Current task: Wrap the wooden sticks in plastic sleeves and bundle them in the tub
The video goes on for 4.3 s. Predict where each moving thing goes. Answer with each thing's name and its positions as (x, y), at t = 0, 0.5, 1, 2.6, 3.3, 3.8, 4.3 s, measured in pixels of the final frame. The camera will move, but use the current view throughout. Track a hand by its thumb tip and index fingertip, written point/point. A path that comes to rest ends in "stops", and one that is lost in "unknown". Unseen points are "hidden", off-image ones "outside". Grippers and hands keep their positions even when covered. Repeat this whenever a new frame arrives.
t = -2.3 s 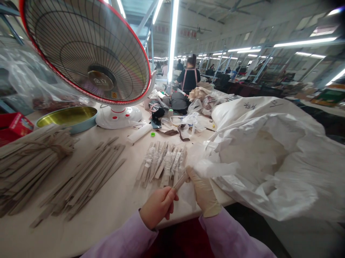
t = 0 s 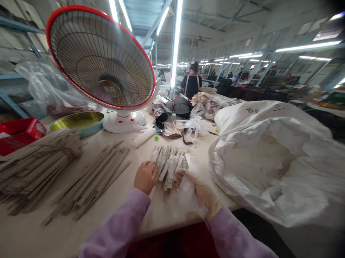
bunch of clear plastic sleeves: (187, 190) (189, 186) (188, 190) (187, 180) (182, 179) (190, 172) (198, 166)
flat wooden stick: hidden hidden hidden hidden hidden (114, 169) (181, 191)
left hand: (160, 167)/(160, 167) (180, 185)/(179, 189) (187, 182)/(184, 181) (178, 179)/(173, 159) (177, 174)/(177, 170) (118, 177)/(119, 181) (170, 200)/(169, 205)
right hand: (184, 172)/(180, 172) (184, 177)/(180, 173) (175, 194)/(177, 196) unknown

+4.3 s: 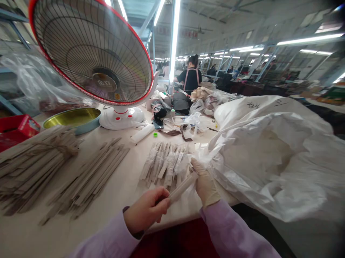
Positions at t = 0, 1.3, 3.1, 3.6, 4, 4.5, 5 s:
bunch of clear plastic sleeves: (197, 163) (190, 183) (186, 173) (178, 171) (207, 167) (195, 170) (196, 168)
flat wooden stick: (180, 189) (181, 175) hidden hidden hidden hidden hidden
handful of flat wooden sticks: hidden hidden hidden hidden (104, 165) (111, 165) (122, 169)
left hand: (169, 199)/(167, 204) (171, 188)/(169, 198) (174, 154)/(178, 158) (174, 161)/(176, 166) (113, 172)/(109, 168) (112, 173)/(109, 171) (128, 170)/(126, 175)
right hand: (191, 160)/(191, 160) (187, 168)/(185, 175) (180, 173)/(176, 176) (172, 177)/(170, 177) (202, 154)/(202, 157) (189, 164)/(191, 166) (189, 164)/(191, 165)

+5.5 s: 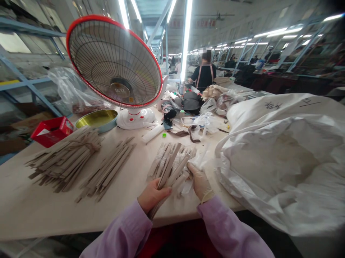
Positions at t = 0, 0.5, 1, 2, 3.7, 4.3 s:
bunch of clear plastic sleeves: (194, 171) (197, 173) (200, 175) (187, 176) (179, 192) (198, 181)
handful of flat wooden sticks: (167, 176) (169, 179) (169, 178) (161, 171) hidden (170, 184)
left hand: (172, 191)/(171, 186) (175, 191)/(171, 189) (172, 189)/(166, 191) (165, 178)/(163, 179) unknown
right hand: (189, 163)/(189, 165) (188, 167)/(187, 165) (190, 164)/(190, 171) (185, 159)/(183, 164) (169, 195)/(171, 199) (197, 159)/(198, 169)

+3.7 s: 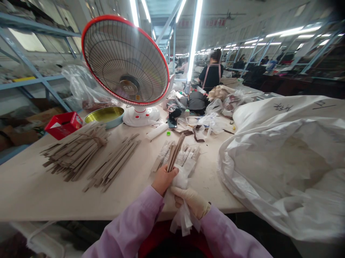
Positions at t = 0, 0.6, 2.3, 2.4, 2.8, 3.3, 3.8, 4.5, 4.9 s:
bunch of clear plastic sleeves: (182, 186) (201, 177) (190, 180) (191, 179) (196, 171) (195, 175) (205, 172) (201, 180) (203, 179)
handful of flat wooden sticks: hidden (174, 178) hidden (167, 153) (182, 162) (180, 164) (183, 166) (174, 181) (174, 185)
right hand: (172, 188)/(174, 192) (201, 156)/(202, 166) (194, 162)/(191, 162) (194, 164)/(190, 164) (189, 168)/(188, 163) (191, 171)/(188, 168) (194, 167)/(195, 168) (202, 162)/(201, 167) (200, 164)/(203, 170)

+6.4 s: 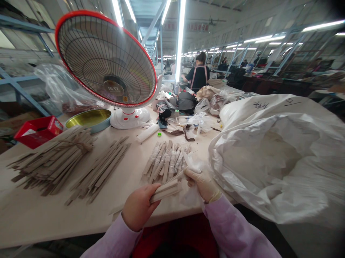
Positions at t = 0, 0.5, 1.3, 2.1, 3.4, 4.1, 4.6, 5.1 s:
bunch of clear plastic sleeves: (193, 178) (181, 187) (182, 182) (181, 181) (189, 176) (189, 177) (184, 170) (183, 175)
handful of flat wooden sticks: (162, 192) (165, 178) (159, 157) (165, 162) (171, 182) (165, 182) (163, 174) (145, 162)
left hand: (159, 198)/(163, 187) (162, 189)/(158, 196) (160, 164)/(160, 171) (173, 179)/(169, 173) (175, 186)/(174, 193) (163, 188)/(159, 195) (158, 181)/(156, 188) (150, 169)/(150, 174)
right hand: (184, 171)/(186, 175) (177, 170)/(176, 175) (184, 162)/(180, 163) (172, 179)/(172, 183) (182, 168)/(183, 174) (181, 166)/(184, 178) (178, 166)/(177, 174) unknown

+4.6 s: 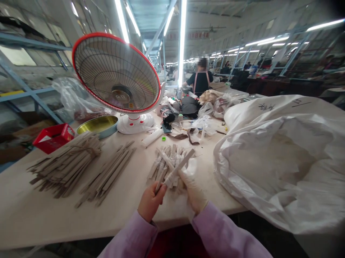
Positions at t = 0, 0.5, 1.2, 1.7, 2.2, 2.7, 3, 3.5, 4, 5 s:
bunch of clear plastic sleeves: (189, 173) (188, 178) (188, 185) (192, 180) (199, 172) (184, 192) (178, 196) (200, 171) (189, 189) (184, 184)
handful of flat wooden sticks: (168, 177) (151, 165) hidden hidden hidden hidden hidden hidden hidden hidden
flat wooden stick: hidden hidden (172, 190) (166, 192) (176, 179) (178, 179) (177, 178) (147, 160) (147, 167) (147, 167)
left hand: (163, 184)/(161, 192) (155, 173)/(155, 177) (171, 194)/(171, 190) (169, 194)/(167, 187) (165, 192)/(166, 192) (165, 192)/(164, 197) (165, 189)/(164, 196) (146, 167)/(148, 166) (181, 177)/(177, 169) (175, 181)/(175, 181)

